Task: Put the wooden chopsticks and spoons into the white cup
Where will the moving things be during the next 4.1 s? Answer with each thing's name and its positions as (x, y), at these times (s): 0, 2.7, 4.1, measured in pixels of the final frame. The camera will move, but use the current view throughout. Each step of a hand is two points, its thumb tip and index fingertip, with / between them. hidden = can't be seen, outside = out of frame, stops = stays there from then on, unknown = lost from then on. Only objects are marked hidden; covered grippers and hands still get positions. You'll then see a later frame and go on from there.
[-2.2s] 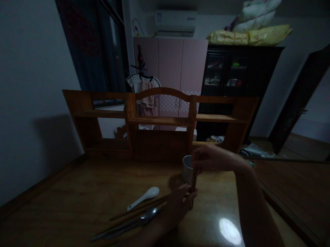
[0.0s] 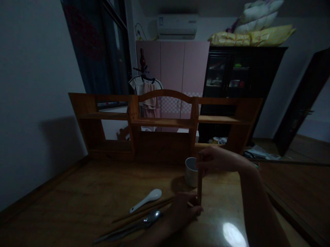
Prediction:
pair of wooden chopsticks: (200, 182) (195, 178) (193, 174)
left hand: (203, 210)/(204, 205) (203, 204)/(202, 208) (201, 200)/(202, 203)

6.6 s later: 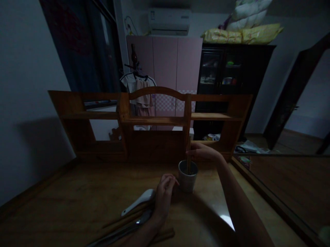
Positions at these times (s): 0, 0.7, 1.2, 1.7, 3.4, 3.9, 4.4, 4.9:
right hand: (187, 154)/(188, 153) (186, 155)/(185, 153) (186, 156)/(186, 156) (187, 159)/(186, 157) (208, 137)/(209, 144) (211, 137)/(208, 141) (210, 140)/(207, 143) (208, 141)/(205, 144)

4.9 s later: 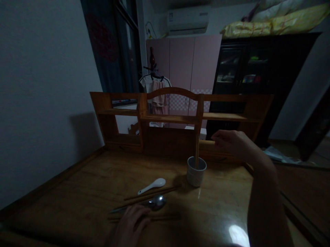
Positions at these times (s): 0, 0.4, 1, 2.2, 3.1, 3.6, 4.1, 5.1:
pair of wooden chopsticks: (151, 218) (147, 226) (156, 218) (190, 165) (188, 173) (190, 172) (189, 169) (186, 166)
left hand: (148, 218)/(152, 213) (150, 226)/(153, 222) (156, 210)/(166, 206) unknown
right hand: (217, 138)/(213, 141) (215, 137)/(212, 142) (211, 141)/(206, 144) (193, 163)/(192, 162) (190, 165)/(190, 165) (190, 164)/(190, 164) (189, 161)/(190, 162) (186, 161)/(188, 162)

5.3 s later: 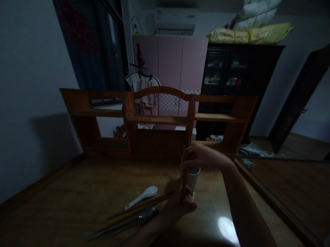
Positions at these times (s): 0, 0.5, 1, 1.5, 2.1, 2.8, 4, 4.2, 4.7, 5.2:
pair of wooden chopsticks: (184, 177) (238, 133) (198, 153) (196, 156) stops
left hand: (198, 204)/(191, 197) (196, 202)/(193, 197) (193, 202)/(194, 202) (190, 195)/(191, 194) (187, 191)/(190, 191) (186, 191)/(189, 193) (186, 192)/(190, 193) stops
right hand: (182, 166)/(183, 168) (247, 130)/(246, 130) (199, 147)/(202, 151) (195, 150)/(199, 155) (195, 150)/(198, 154) (195, 152)/(195, 155) (194, 156)/(193, 157) (195, 157)/(194, 159) (197, 160)/(198, 162) (198, 155)/(196, 153)

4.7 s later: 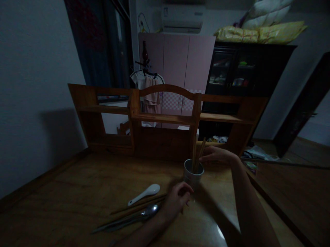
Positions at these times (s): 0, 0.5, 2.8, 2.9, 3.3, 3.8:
left hand: (190, 194)/(193, 193) (189, 194)/(192, 193) (194, 195)/(194, 192) (195, 195)/(195, 193) (187, 192)/(188, 190) (129, 216)/(133, 210)
right hand: (202, 160)/(202, 162) (203, 155)/(200, 154) (223, 146)/(234, 155) unknown

